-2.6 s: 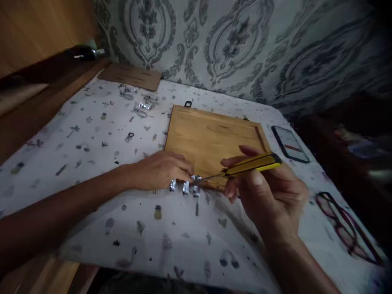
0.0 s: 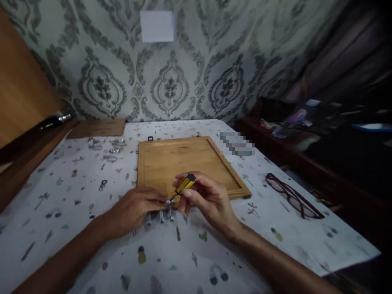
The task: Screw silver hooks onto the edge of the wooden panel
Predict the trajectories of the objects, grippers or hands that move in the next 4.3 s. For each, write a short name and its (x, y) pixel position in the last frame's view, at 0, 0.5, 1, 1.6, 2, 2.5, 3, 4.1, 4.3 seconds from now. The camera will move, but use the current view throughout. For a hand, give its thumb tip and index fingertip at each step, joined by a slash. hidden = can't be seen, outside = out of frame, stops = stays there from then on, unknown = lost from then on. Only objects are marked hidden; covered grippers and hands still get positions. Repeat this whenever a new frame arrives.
yellow and black screwdriver: (183, 185) (184, 180) (192, 183) (189, 183) (181, 180) (179, 181) (181, 182) (187, 186) (187, 186)
left hand: (159, 204)/(170, 210) (163, 206)/(177, 209) (161, 206)/(177, 209) (158, 205)/(174, 208) (154, 203)/(168, 210) (152, 202)/(168, 211) (149, 202)/(167, 210) (158, 207)/(172, 211) (157, 205)/(171, 211)
right hand: (180, 189)/(177, 182) (183, 183)/(176, 175) (189, 191)/(184, 181) (185, 191)/(180, 181) (175, 187)/(183, 184) (176, 185)/(178, 182) (175, 189)/(182, 184) (183, 193)/(179, 185) (183, 193)/(182, 187)

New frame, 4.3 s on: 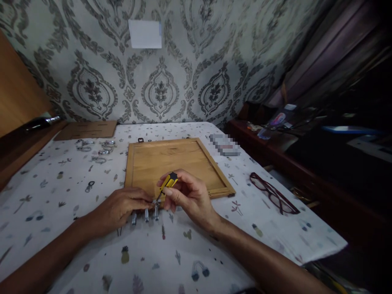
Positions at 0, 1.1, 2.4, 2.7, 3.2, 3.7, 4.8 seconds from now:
yellow and black screwdriver: (167, 183) (157, 181) (169, 180) (167, 182) (165, 184) (167, 187) (165, 188)
right hand: (161, 190)/(163, 184) (151, 183)/(154, 178) (166, 180)/(166, 181) (164, 183)/(163, 184) (161, 185)/(162, 184) (156, 194)/(167, 188) (157, 193)/(162, 190)

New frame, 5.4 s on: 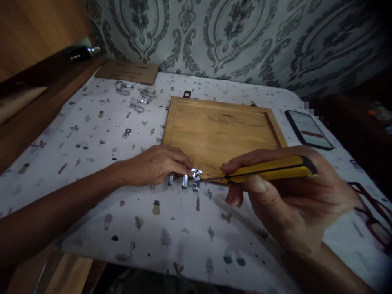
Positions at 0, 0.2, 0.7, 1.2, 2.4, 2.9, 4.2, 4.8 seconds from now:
yellow and black screwdriver: (262, 171) (257, 169) (252, 171) (256, 170) (252, 160) (251, 164) (251, 170) (249, 168)
right hand: (242, 173)/(250, 166) (234, 173)/(241, 167) (228, 174)/(232, 168) (240, 171)/(244, 165) (233, 164)/(246, 161) (240, 166)/(247, 162) (237, 174)/(247, 161) (247, 170)/(243, 155)

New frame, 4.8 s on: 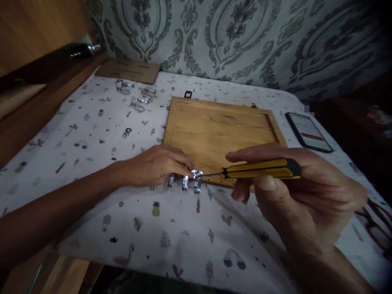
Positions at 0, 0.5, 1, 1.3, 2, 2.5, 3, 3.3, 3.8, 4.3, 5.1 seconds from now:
yellow and black screwdriver: (254, 171) (253, 167) (254, 169) (258, 173) (254, 171) (256, 169) (268, 161) (260, 163) (259, 163) (256, 166) (255, 164)
left hand: (181, 168)/(193, 182) (181, 168)/(193, 182) (181, 168)/(193, 183) (181, 168)/(194, 182) (181, 168)/(194, 182) (179, 167)/(193, 182) (184, 173)/(194, 183) (186, 173)/(195, 183) (188, 179)/(194, 183) (187, 175)/(194, 182) (186, 173)/(195, 182)
right hand: (252, 172)/(247, 157) (255, 171)/(251, 145) (253, 176)/(257, 148) (245, 175)/(262, 164) (249, 173)/(257, 160) (253, 170)/(254, 157) (269, 160)/(266, 153) (261, 160)/(267, 153) (260, 162)/(266, 155) (248, 169)/(258, 152) (250, 167)/(253, 147)

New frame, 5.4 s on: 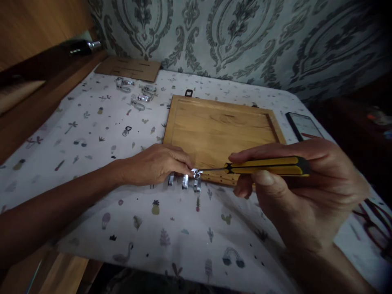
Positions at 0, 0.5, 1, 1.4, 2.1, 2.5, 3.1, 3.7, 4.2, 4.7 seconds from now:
yellow and black screwdriver: (258, 167) (245, 166) (264, 159) (261, 159) (254, 160) (255, 161) (257, 164) (252, 161) (241, 154) (238, 154)
right hand: (246, 169)/(265, 162) (233, 171)/(247, 158) (261, 156)/(269, 155) (260, 156)/(267, 154) (258, 161)/(251, 150) (252, 162)/(259, 160) (239, 167)/(253, 160) (239, 166)/(243, 148) (222, 158)/(233, 150) (218, 161)/(234, 154)

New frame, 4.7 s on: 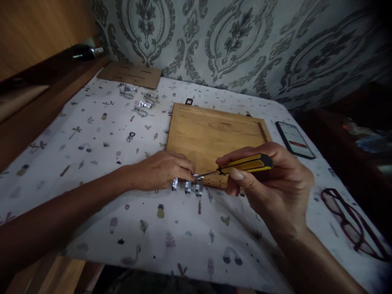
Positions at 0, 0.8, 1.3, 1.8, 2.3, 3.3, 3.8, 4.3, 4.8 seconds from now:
yellow and black screwdriver: (239, 166) (247, 166) (247, 166) (262, 173) (253, 171) (250, 178) (249, 177) (233, 189) (224, 197)
left hand: (182, 173)/(195, 186) (182, 171)/(194, 185) (184, 172)/(195, 185) (189, 177)/(194, 186) stops
right hand: (223, 171)/(236, 165) (240, 166)/(247, 168) (250, 165)/(242, 154) (273, 169)/(262, 164) (257, 166)/(251, 164) (239, 176)/(244, 170) (245, 177)/(242, 168) unknown

